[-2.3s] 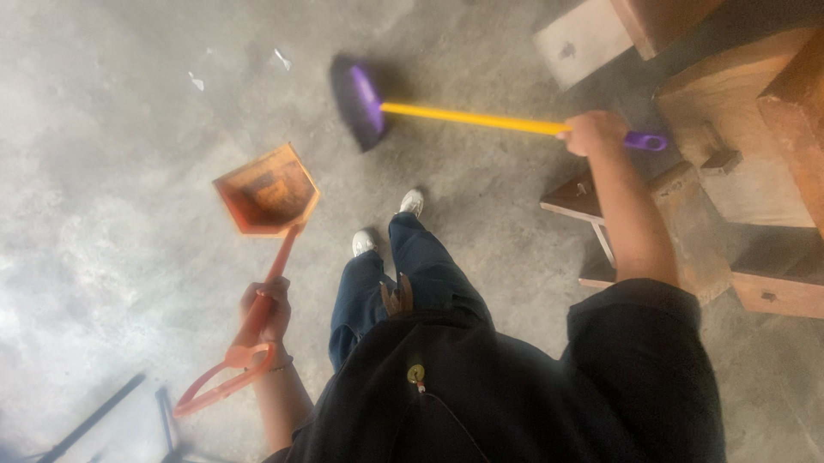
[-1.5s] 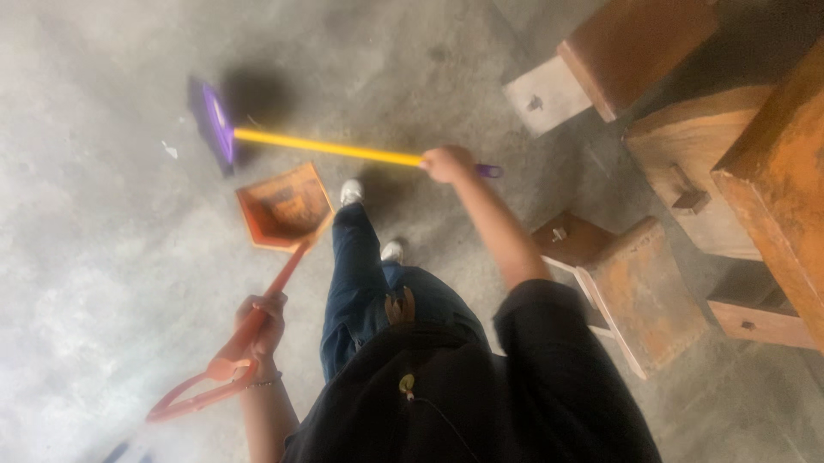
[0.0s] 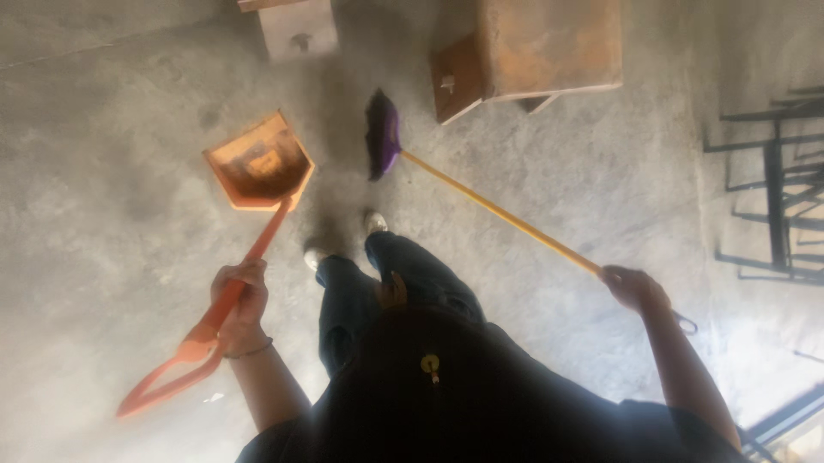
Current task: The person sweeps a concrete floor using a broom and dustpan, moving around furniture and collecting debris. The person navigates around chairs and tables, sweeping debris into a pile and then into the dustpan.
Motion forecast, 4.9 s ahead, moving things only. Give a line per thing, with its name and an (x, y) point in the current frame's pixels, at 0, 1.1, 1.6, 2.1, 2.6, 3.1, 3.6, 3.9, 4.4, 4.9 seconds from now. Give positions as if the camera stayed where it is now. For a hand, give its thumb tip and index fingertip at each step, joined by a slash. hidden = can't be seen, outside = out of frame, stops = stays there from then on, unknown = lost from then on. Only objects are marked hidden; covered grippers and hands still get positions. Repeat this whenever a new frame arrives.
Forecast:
purple broom with yellow handle: (502, 213) (279, 118) (191, 22) outside (148, 19) outside outside outside outside outside
orange long-handled dustpan: (276, 221) (100, 180) outside outside outside outside outside outside outside outside
left hand: (236, 266)/(251, 258) (102, 228)/(105, 227) outside outside outside outside outside outside outside outside
right hand: (600, 271)/(601, 272) (354, 182)/(362, 184) (256, 77)/(277, 91) outside (204, 100)/(229, 115) (63, 51)/(89, 73) outside outside outside outside

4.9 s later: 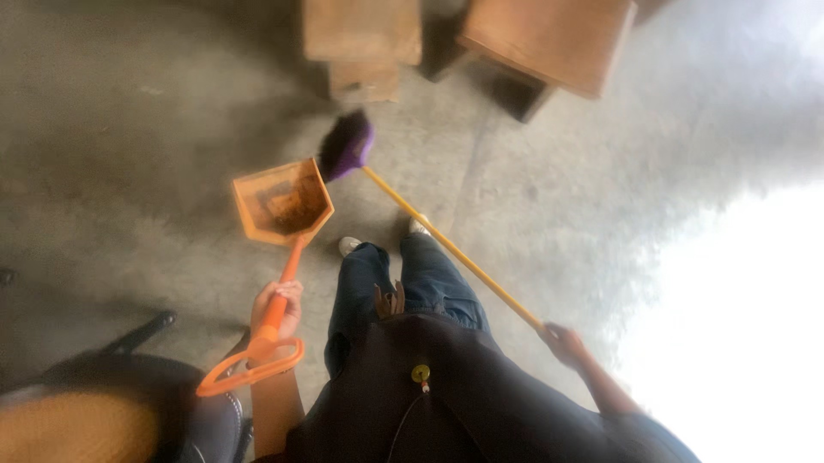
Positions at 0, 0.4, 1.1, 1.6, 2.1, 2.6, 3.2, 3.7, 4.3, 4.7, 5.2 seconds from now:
purple broom with yellow handle: (444, 242) (505, 215) (437, 225) (342, 115) (323, 6) outside outside outside outside (315, 11) outside
orange long-handled dustpan: (295, 255) (360, 220) (369, 193) (240, 145) (177, 85) outside outside outside outside (168, 22) (141, 26)
left hand: (282, 282)/(287, 280) (336, 250)/(339, 249) (342, 244)/(348, 242) (248, 214)/(252, 213) (177, 142)/(186, 141) (176, 37)/(183, 41) outside outside outside (161, 38)/(169, 44) (140, 61)/(147, 65)
right hand: (534, 325)/(535, 319) (549, 307)/(544, 311) (509, 267)/(512, 274) (410, 154)/(417, 150) (416, 31)/(423, 39) outside outside outside outside (351, 94)/(355, 98) outside/(317, 8)

